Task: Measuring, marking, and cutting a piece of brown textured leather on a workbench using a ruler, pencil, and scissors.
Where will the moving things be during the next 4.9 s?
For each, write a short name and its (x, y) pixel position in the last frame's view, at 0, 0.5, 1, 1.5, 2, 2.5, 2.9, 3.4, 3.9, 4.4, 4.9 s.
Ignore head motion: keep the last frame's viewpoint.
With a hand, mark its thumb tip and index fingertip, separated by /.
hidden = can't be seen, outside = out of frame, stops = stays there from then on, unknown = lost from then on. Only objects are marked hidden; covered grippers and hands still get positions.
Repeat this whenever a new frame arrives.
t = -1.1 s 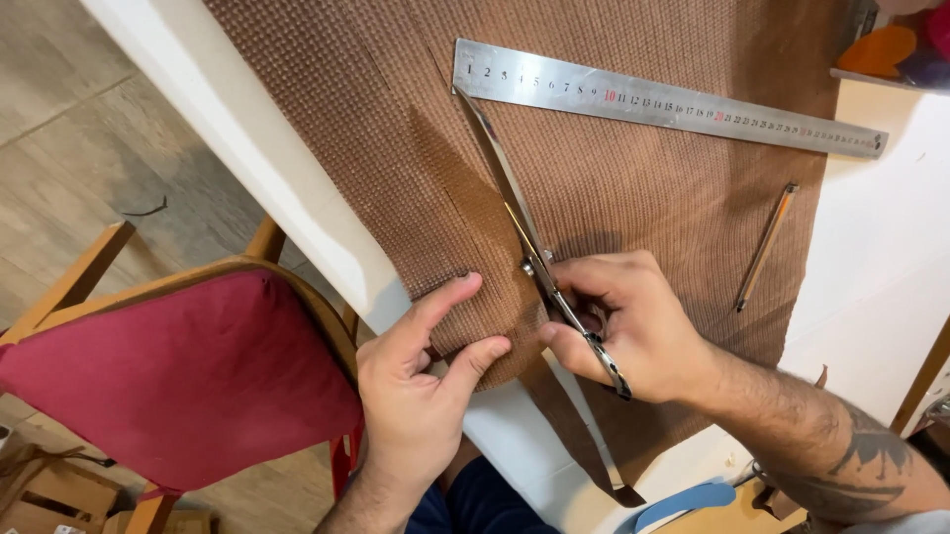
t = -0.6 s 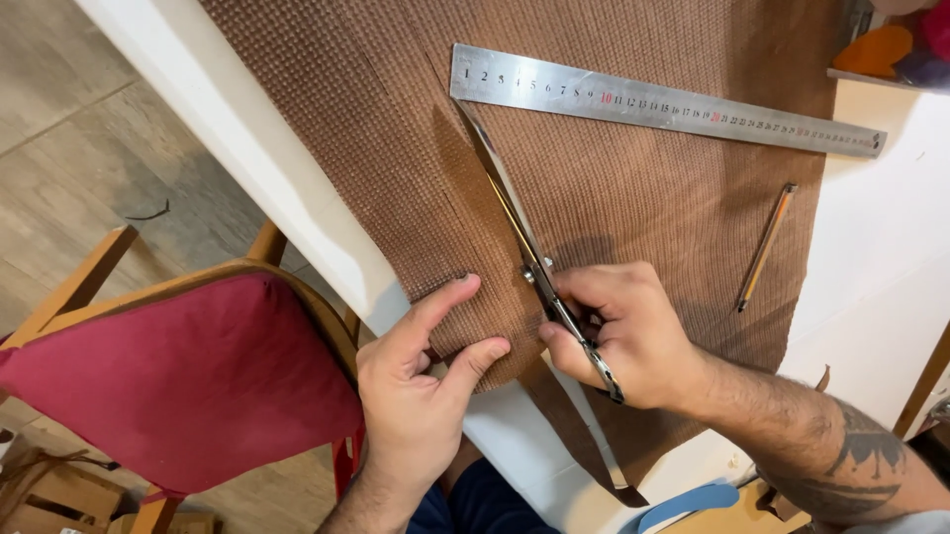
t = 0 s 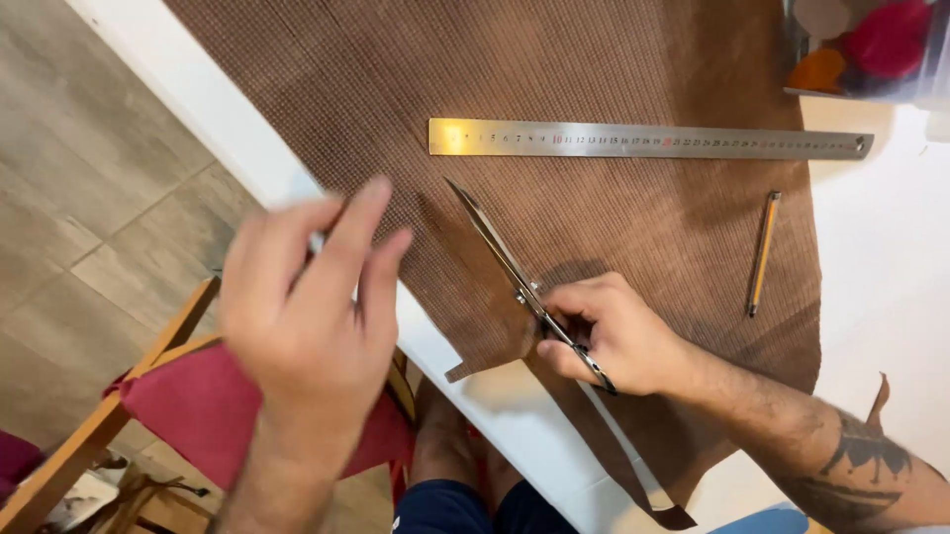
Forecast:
large metal scissors: (530, 297) (531, 298) (528, 293) (529, 287) (512, 267) (514, 272) (505, 256) (495, 241) (487, 232) (473, 211) (462, 200)
steel ruler: (650, 141) (651, 143) (659, 111) (645, 114) stops
brown textured leather sheet: (572, 200) (572, 200) (572, 200) (567, 181) (557, 186) (554, 188) (553, 185) (556, 184) (555, 182) stops
left hand: (418, 230)/(389, 194) (467, 134)/(452, 100) (469, 58)/(451, 56) (406, 243)/(290, 172) (411, 248)/(299, 177) stops
right hand: (541, 342)/(556, 340) (547, 343)/(569, 344) (542, 343)/(545, 346) (543, 345)/(563, 345) (518, 321)/(534, 316) (526, 317)/(538, 314) (516, 310)/(515, 299) (503, 289)/(528, 291) (496, 290)/(515, 285) (481, 265)/(513, 267) (472, 263)/(502, 261)

